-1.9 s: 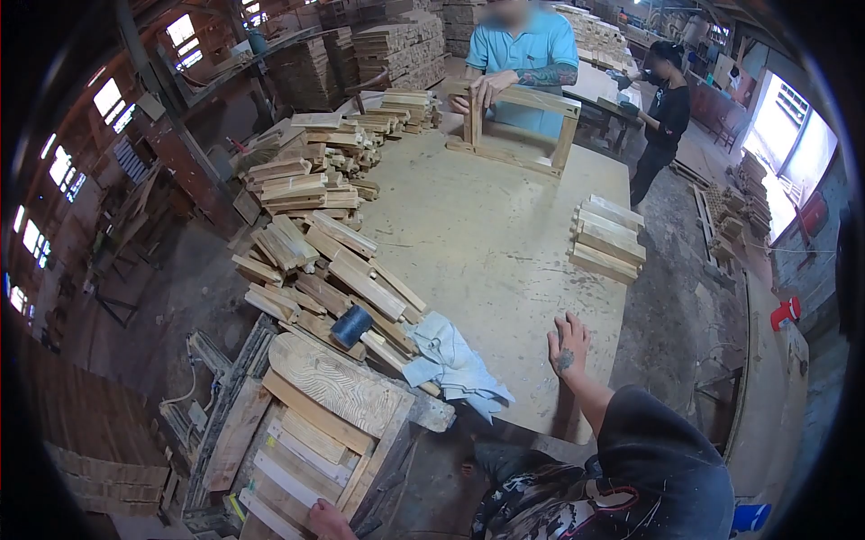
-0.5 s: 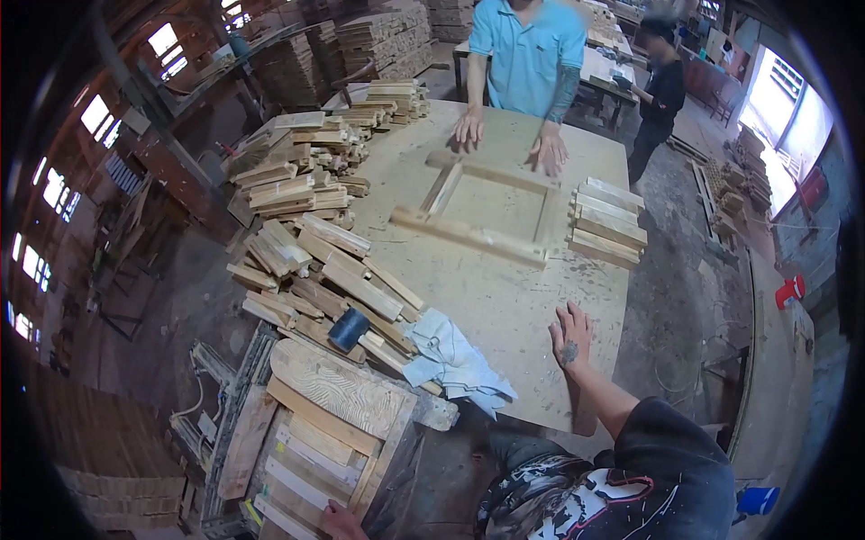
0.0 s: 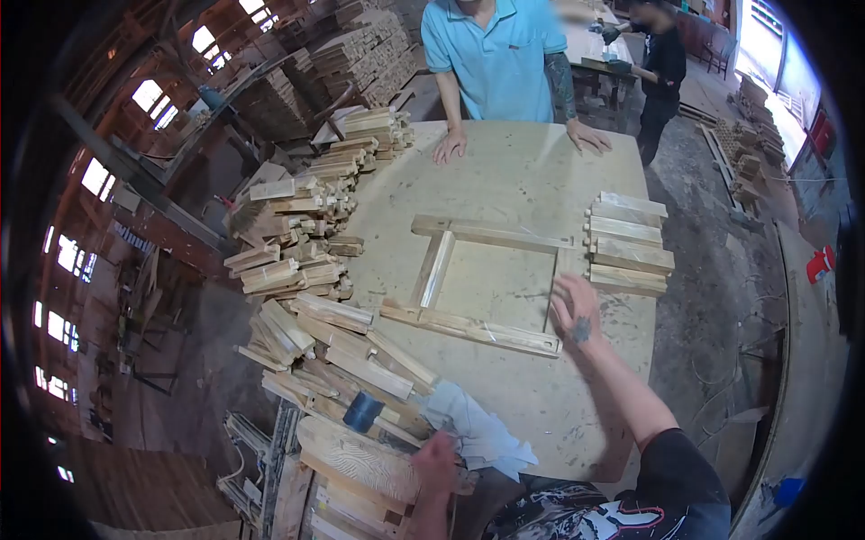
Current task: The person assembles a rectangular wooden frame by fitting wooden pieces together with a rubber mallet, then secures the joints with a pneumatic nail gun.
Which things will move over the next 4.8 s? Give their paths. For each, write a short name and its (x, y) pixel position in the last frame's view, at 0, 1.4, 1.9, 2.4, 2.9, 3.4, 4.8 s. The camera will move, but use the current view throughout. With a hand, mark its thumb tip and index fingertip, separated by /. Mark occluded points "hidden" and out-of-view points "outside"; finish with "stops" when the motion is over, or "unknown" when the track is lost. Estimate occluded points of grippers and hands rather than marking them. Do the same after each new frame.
rectangular wooden frame: (489, 285) (352, 443) outside outside outside stops
rubber mallet with wooden handle: (376, 420) (376, 420) (376, 420) (376, 420) (376, 420) (376, 420) (362, 446)
left hand: (442, 436)/(449, 442) (299, 492)/(292, 491) outside outside/(293, 538) outside outside outside
right hand: (556, 300)/(561, 280) (414, 504)/(433, 474) outside outside outside (465, 477)/(472, 462) (374, 465)/(392, 456)

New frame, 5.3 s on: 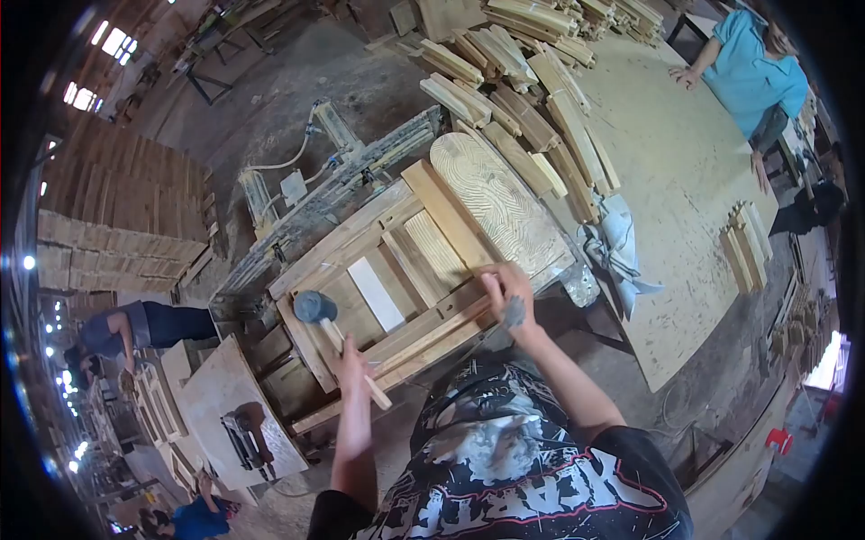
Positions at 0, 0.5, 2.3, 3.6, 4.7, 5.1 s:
rubber mallet with wooden handle: (328, 328) (343, 259) (304, 373) (562, 191) stops
metal pneumatic nail gun: (247, 440) (247, 440) (247, 440) (243, 434) (273, 325) (277, 309)
left hand: (350, 331)/(354, 346) (360, 275)/(351, 278) (290, 386)/(289, 389) (254, 439)/(231, 438) (273, 317)/(278, 323) (283, 302)/(287, 307)
right hand: (483, 280)/(484, 275) (489, 274)/(492, 270) (488, 280)/(485, 270) (516, 265)/(520, 250) (305, 349)/(310, 341) (311, 337)/(315, 324)

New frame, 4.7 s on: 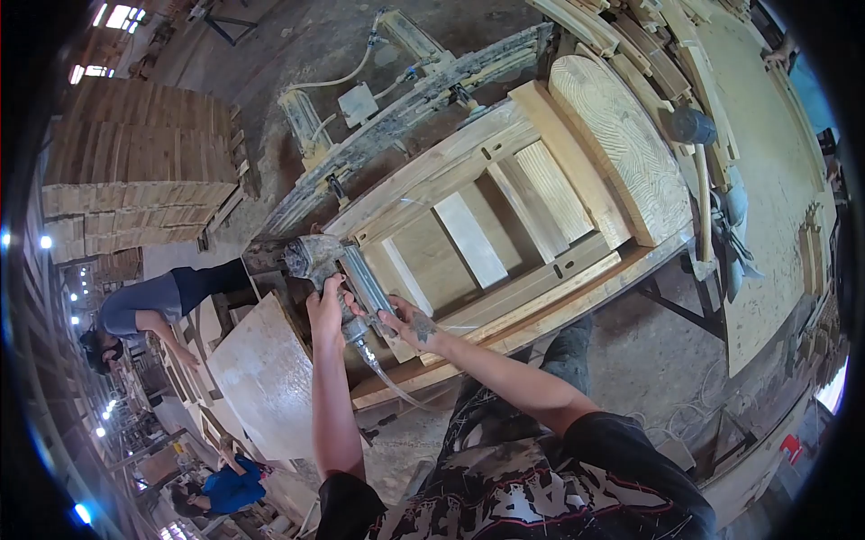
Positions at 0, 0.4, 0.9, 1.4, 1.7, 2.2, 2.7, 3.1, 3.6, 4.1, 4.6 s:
metal pneumatic nail gun: (331, 279) (366, 254) (553, 164) (583, 164) (643, 235) (678, 269) (676, 289) (448, 370) (415, 360) (387, 366) (289, 414)
left hand: (339, 275)/(345, 281) (360, 255)/(365, 263) (500, 171)/(495, 185) (500, 171)/(497, 184) (516, 251)/(503, 260) (546, 289)/(533, 283) (527, 315)/(514, 301) (381, 395)/(378, 365) (373, 399)/(369, 361) (360, 396)/(348, 366) (295, 414)/(278, 413)
right hand: (380, 313)/(383, 299) (395, 301)/(396, 281) (491, 233)/(489, 217) (490, 232)/(486, 216) (533, 280)/(525, 292) (581, 276)/(565, 287) (576, 297)/(557, 304) (435, 381)/(437, 384) (422, 375)/(423, 375) (442, 372)/(439, 378) (702, 308)/(684, 307)

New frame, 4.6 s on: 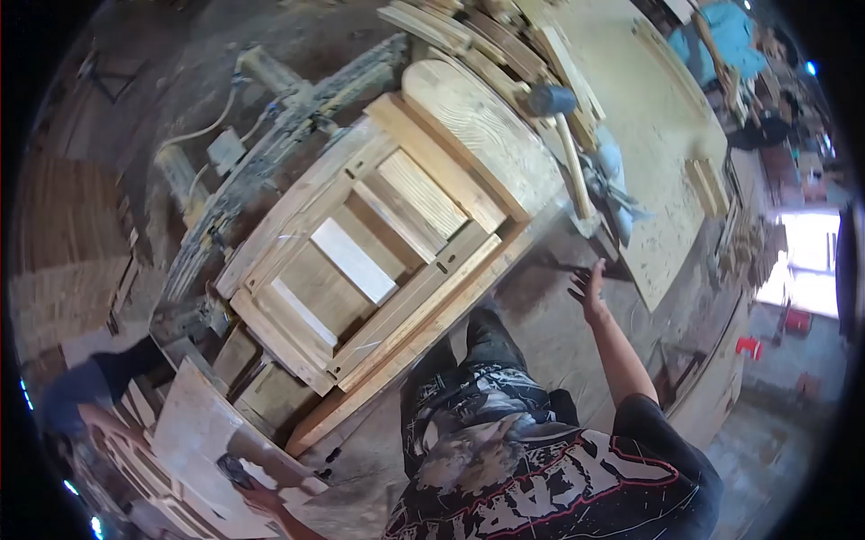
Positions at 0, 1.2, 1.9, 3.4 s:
metal pneumatic nail gun: (241, 477) hidden hidden (254, 502)
left hand: (248, 476)/(233, 480) (280, 315)/(263, 320) (302, 338)/(284, 346) (224, 438)/(226, 432)
right hand: (598, 260)/(581, 266) (583, 237)/(554, 246) (470, 331)/(442, 343) unknown

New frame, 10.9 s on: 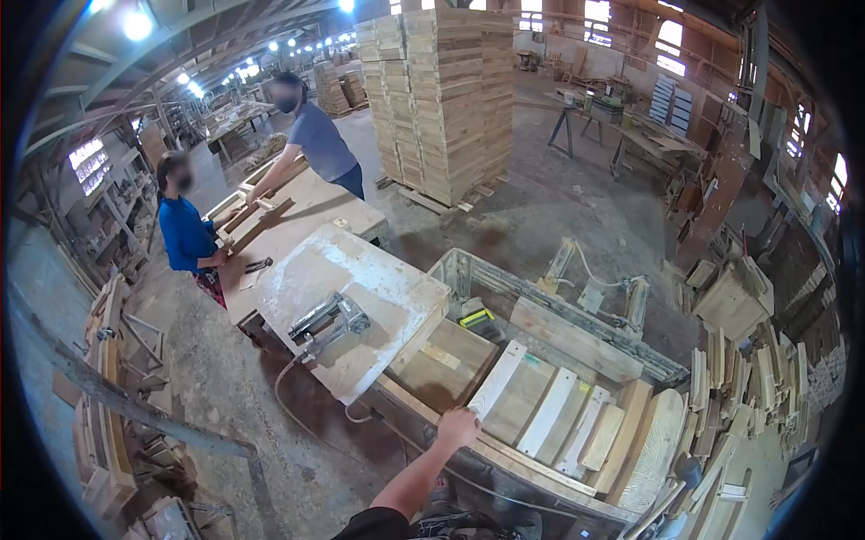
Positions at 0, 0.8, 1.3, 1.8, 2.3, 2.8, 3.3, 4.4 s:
rectangular wooden frame: (723, 510) (723, 510) (723, 510) (723, 510) (723, 510) (723, 510) (723, 510) outside
left hand: (477, 422)/(470, 420) (477, 420)/(470, 422) (476, 420)/(469, 422) (476, 420)/(470, 421) (476, 420)/(470, 421) (478, 423)/(472, 422) (488, 428)/(481, 424) outside
right hand: (592, 519)/(607, 514) (602, 517)/(618, 508) (590, 494)/(606, 480) (580, 474)/(596, 457) (574, 446)/(588, 424) (610, 538)/(639, 532) outside outside/(732, 537)

